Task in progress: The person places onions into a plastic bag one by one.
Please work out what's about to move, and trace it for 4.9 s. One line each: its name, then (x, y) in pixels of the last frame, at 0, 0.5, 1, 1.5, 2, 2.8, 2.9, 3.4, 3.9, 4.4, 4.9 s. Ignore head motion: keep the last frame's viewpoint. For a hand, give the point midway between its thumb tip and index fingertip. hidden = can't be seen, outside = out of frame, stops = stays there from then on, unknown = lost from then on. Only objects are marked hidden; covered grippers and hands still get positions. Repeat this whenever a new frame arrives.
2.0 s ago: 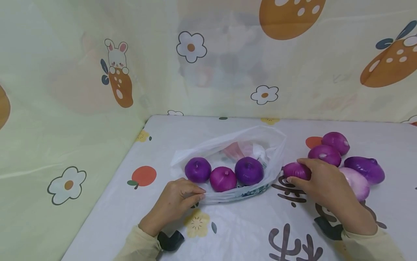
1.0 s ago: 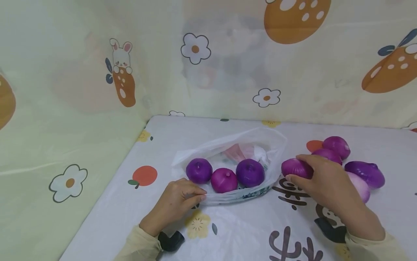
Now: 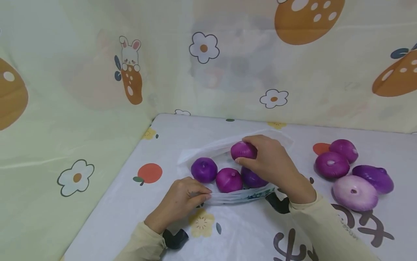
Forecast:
small striped magenta onion: (244, 152) (232, 155) (229, 157) (229, 157) (229, 157) stops
right hand: (246, 150) (235, 153) (232, 157) (231, 157) (232, 157) (232, 157) (234, 155) (277, 156) (339, 177) (350, 189) (347, 192)

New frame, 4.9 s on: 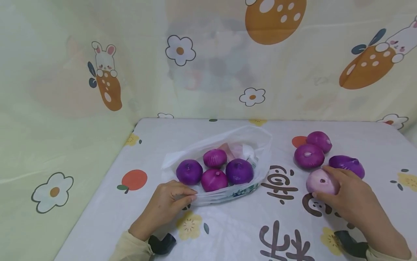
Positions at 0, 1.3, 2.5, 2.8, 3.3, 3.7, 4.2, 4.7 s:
pale pink onion: (324, 183) (321, 176) (254, 147) (252, 148) (254, 151) (253, 154) (254, 154) hidden
right hand: (323, 180) (318, 172) (256, 145) (255, 146) (256, 146) (257, 150) (257, 152) unknown

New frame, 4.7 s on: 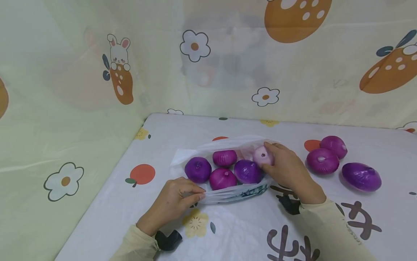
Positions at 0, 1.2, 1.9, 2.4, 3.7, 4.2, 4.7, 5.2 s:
round magenta onion: (323, 161) hidden (320, 161) (316, 161) (310, 161) (310, 160) (295, 153) (259, 149)

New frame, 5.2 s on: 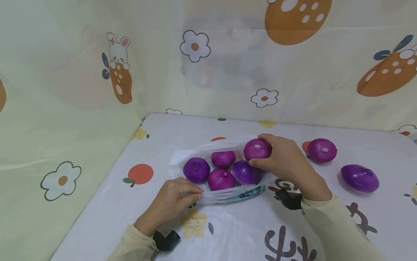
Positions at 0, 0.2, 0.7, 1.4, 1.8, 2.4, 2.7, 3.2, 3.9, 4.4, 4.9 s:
round magenta onion: (258, 150) (252, 149) (245, 148) (241, 150) (241, 151) (242, 150) (245, 151) stops
right hand: (260, 149) (254, 148) (249, 148) (245, 151) (245, 152) (246, 150) (251, 149) (308, 154) (355, 167) (359, 170) (358, 171)

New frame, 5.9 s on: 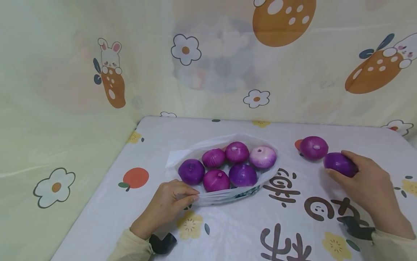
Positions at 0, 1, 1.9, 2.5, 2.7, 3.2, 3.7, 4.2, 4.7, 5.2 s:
flat dark purple onion: (341, 165) (260, 151) (227, 158) stops
right hand: (338, 159) (260, 151) (227, 156) (224, 159) (224, 159) (225, 159) (234, 155) (288, 140) (308, 143) (311, 144)

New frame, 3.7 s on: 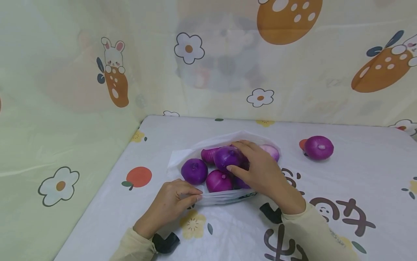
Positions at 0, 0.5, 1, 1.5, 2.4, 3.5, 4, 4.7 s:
glossy magenta onion: (319, 147) (318, 146) (317, 146) (316, 145) (317, 146) (289, 136) (268, 144) (255, 152)
right hand: (237, 155) (293, 140) (313, 143) (315, 144) (317, 144) (288, 134) (268, 144) (256, 151)

